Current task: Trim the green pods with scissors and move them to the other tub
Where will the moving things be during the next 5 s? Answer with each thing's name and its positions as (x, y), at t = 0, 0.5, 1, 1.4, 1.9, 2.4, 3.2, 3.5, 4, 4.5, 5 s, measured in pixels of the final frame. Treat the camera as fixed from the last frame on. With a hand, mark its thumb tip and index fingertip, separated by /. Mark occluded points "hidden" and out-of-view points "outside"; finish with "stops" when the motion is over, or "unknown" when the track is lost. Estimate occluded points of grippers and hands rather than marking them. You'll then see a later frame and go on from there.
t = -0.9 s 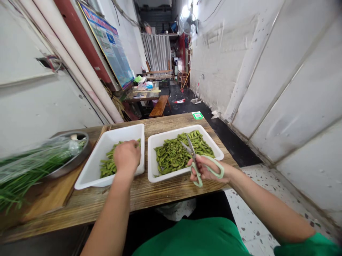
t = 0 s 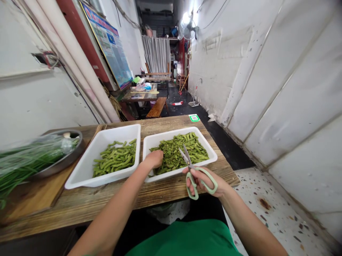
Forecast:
scissors with pale green handles: (193, 171) (189, 171) (190, 168) (189, 170) (191, 169) (189, 170) (188, 171) (187, 171) (186, 170) (185, 173) (192, 168)
green bean pod: hidden (172, 156) (173, 158) (174, 153) (133, 141) hidden hidden hidden hidden hidden hidden
left hand: (161, 164)/(164, 161) (176, 156)/(176, 159) (175, 155)/(173, 155) (173, 154)/(169, 154) (140, 150)/(140, 146) (166, 158)/(164, 162) (173, 154)/(170, 152) (174, 156)/(172, 154) (173, 156)/(171, 155) (168, 152)/(166, 150) (173, 151)/(173, 146)
right hand: (191, 170)/(184, 172) (182, 172)/(188, 184) (185, 171)/(188, 178) (185, 168)/(184, 177) (188, 169)/(184, 176) (186, 172)/(184, 177) (185, 167)/(181, 176) (185, 167)/(181, 178) (184, 164)/(177, 174) (181, 170)/(176, 178) (186, 168)/(186, 173)

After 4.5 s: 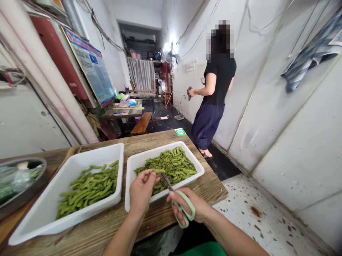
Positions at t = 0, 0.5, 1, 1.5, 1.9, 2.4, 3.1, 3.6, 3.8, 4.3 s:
scissors with pale green handles: (174, 194) (181, 187) (179, 189) (180, 189) (183, 183) (179, 188) (186, 185) (182, 189) stops
green bean pod: hidden hidden hidden hidden hidden hidden hidden (157, 171) (160, 171) (164, 179)
left hand: (156, 173)/(153, 171) (161, 170)/(161, 165) (165, 177)/(166, 174) (166, 178)/(166, 179) (156, 172)/(156, 167) (161, 176)/(160, 172) (120, 172)/(119, 165) (158, 174)/(159, 175) (163, 170)/(162, 169) (168, 177)/(168, 179)
right hand: (170, 192)/(166, 202) (176, 188)/(175, 194) (172, 196)/(176, 199) (174, 197)/(181, 199) (177, 192)/(179, 191) (173, 200)/(175, 192) (180, 193)/(181, 189) (177, 197)/(178, 191) (178, 196)/(180, 191) (176, 195)/(182, 195)

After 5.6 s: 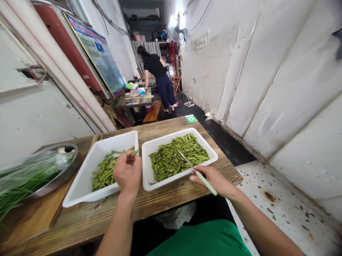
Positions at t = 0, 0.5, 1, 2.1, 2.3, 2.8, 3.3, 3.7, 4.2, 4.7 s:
green bean pod: hidden hidden (173, 152) (173, 154) (171, 152) (179, 157) (135, 150) hidden hidden hidden
green bean pod: hidden hidden hidden hidden hidden hidden hidden hidden (163, 150) (175, 159)
left hand: (138, 156)/(134, 151) (158, 158)/(160, 162) (174, 153)/(174, 151) (176, 154)/(175, 154) (173, 150)/(171, 151) (180, 157)/(176, 159) (137, 152)/(134, 149) (155, 165)/(157, 168) (165, 153)/(166, 153) (178, 158)/(177, 159)
right hand: (190, 180)/(194, 179) (191, 179)/(194, 179) (191, 177)/(196, 176) (191, 179)/(198, 180) (192, 174)/(192, 180) (187, 173)/(192, 181) (192, 176)/(194, 181) (190, 179)/(190, 181) (191, 176)/(193, 182) (187, 180)/(190, 181)

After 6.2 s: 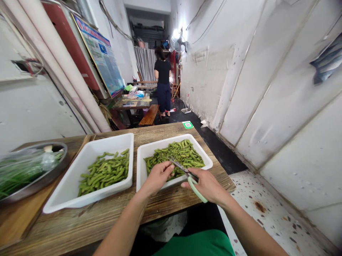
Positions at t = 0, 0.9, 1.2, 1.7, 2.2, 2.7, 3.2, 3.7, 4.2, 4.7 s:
green bean pod: hidden hidden hidden (167, 163) (171, 161) (167, 161) (170, 163) (174, 166) (175, 167) (167, 162)
left hand: (176, 166)/(176, 171) (153, 163)/(150, 165) (150, 159)/(152, 161) (172, 165)/(171, 162) (176, 162)/(174, 161) (173, 162)/(170, 161) (174, 161)/(175, 160) (177, 164)/(177, 170) (178, 166)/(178, 168) (170, 167)/(172, 164)
right hand: (183, 186)/(185, 178) (187, 186)/(189, 183) (187, 185)/(190, 183) (184, 184)/(186, 184) (183, 183)/(190, 187) (185, 185)/(187, 181) (184, 182)/(188, 180) (183, 182)/(186, 184) (184, 185)/(188, 187) (187, 183)/(191, 184)

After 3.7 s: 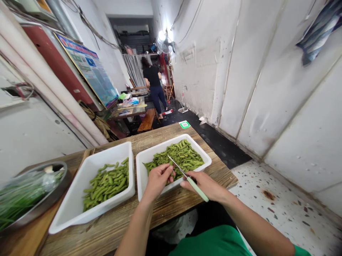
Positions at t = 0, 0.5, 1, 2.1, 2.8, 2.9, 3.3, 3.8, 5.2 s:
green bean pod: hidden hidden hidden (153, 158) (159, 159) (161, 162) (168, 165) (171, 168) (124, 163)
left hand: (175, 167)/(175, 173) (176, 169)/(177, 170) (169, 171)/(171, 167) (153, 160)/(155, 159) (162, 157)/(160, 159) (165, 162)/(163, 160) (171, 167)/(171, 165) (173, 170)/(174, 168) (127, 168)/(125, 163)
right hand: (182, 185)/(186, 185) (183, 187)/(189, 188) (186, 185)/(191, 185) (188, 185)/(191, 184) (189, 183)/(191, 183) (187, 184)/(189, 183) (183, 187)/(185, 185) (183, 187)/(188, 189) (187, 184)/(189, 187)

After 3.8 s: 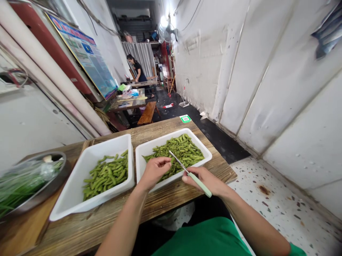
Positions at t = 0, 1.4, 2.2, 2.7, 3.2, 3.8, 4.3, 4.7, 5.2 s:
green bean pod: (170, 161) (123, 156) hidden hidden hidden hidden hidden hidden hidden
green bean pod: hidden hidden (168, 158) (173, 163) (172, 161) (175, 162) (175, 163) hidden hidden
left hand: (173, 164)/(173, 162) (126, 161)/(123, 155) (171, 157)/(171, 157) (175, 163)/(173, 161) (173, 158)/(170, 158) (176, 160)/(174, 161) (176, 162)/(174, 163) (122, 157)/(121, 156) (151, 161)/(153, 165)
right hand: (182, 182)/(187, 183) (187, 178)/(188, 182) (185, 180)/(186, 182) (183, 181)/(187, 183) (182, 177)/(184, 184) (182, 177)/(185, 183) (180, 179)/(186, 184) (185, 173)/(184, 177) (184, 178)/(184, 180)

